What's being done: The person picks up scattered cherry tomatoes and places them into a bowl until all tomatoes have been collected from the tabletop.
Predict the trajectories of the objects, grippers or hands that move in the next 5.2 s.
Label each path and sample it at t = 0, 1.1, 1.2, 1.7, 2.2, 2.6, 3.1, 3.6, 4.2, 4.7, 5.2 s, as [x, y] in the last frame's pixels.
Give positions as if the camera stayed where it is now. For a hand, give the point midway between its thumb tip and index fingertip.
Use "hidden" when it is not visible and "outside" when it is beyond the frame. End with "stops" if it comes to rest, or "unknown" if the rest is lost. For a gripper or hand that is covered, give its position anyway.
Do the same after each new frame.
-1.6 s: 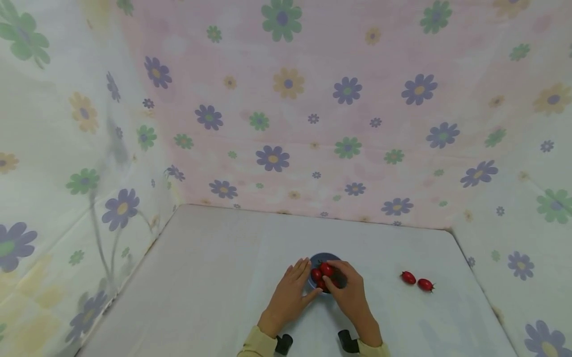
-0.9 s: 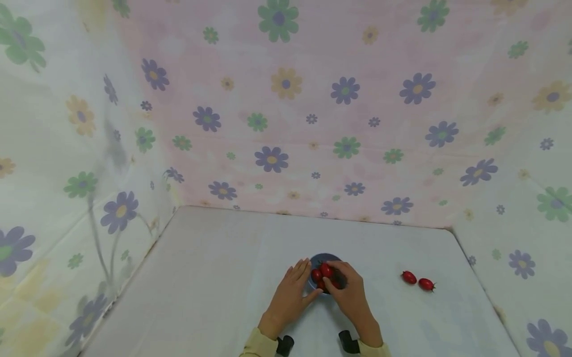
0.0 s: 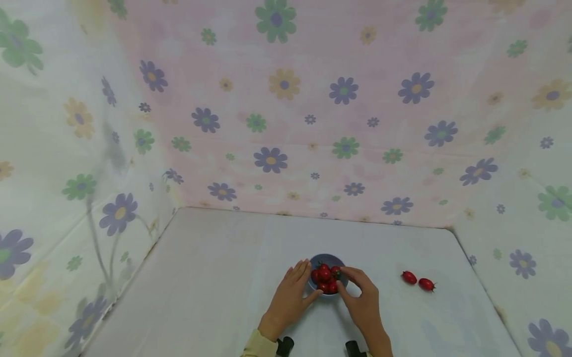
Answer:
red cherry tomato: [409, 278] [409, 278] [409, 278] [409, 278] [409, 278] [409, 278] [406, 277] [399, 278] [396, 279] [391, 278] [386, 277]
right hand: [333, 275] [373, 286] [376, 285] [394, 279] [406, 276] [405, 277] [397, 277] [392, 278] [388, 280] [382, 278] [377, 278]

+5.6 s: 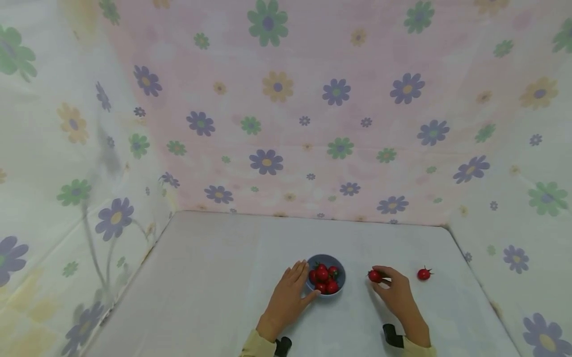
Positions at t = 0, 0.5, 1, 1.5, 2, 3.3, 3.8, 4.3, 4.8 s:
red cherry tomato: [374, 276] [366, 270] [357, 263] [341, 262] [331, 261] [326, 261] stops
right hand: [367, 276] [357, 270] [348, 265] [332, 264] [322, 261] [326, 264] [348, 273] [373, 278] [405, 270]

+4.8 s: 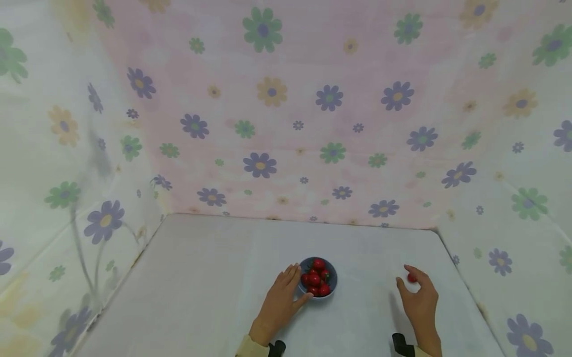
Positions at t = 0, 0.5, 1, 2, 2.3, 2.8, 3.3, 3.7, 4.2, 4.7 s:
red cherry tomato: [412, 277] [414, 276] [411, 272] [410, 274] [409, 274] [401, 277] [392, 279] [384, 281] [372, 279] [359, 280]
right hand: [396, 272] [405, 270] [403, 274] [402, 275] [402, 275] [393, 278] [385, 279] [376, 280] [365, 279] [352, 280]

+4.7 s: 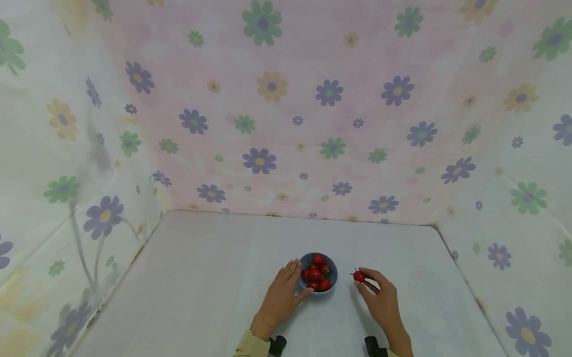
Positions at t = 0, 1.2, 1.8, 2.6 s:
red cherry tomato: [359, 276] [335, 272] [328, 269] [324, 269]
right hand: [352, 276] [327, 272] [320, 270] [318, 269]

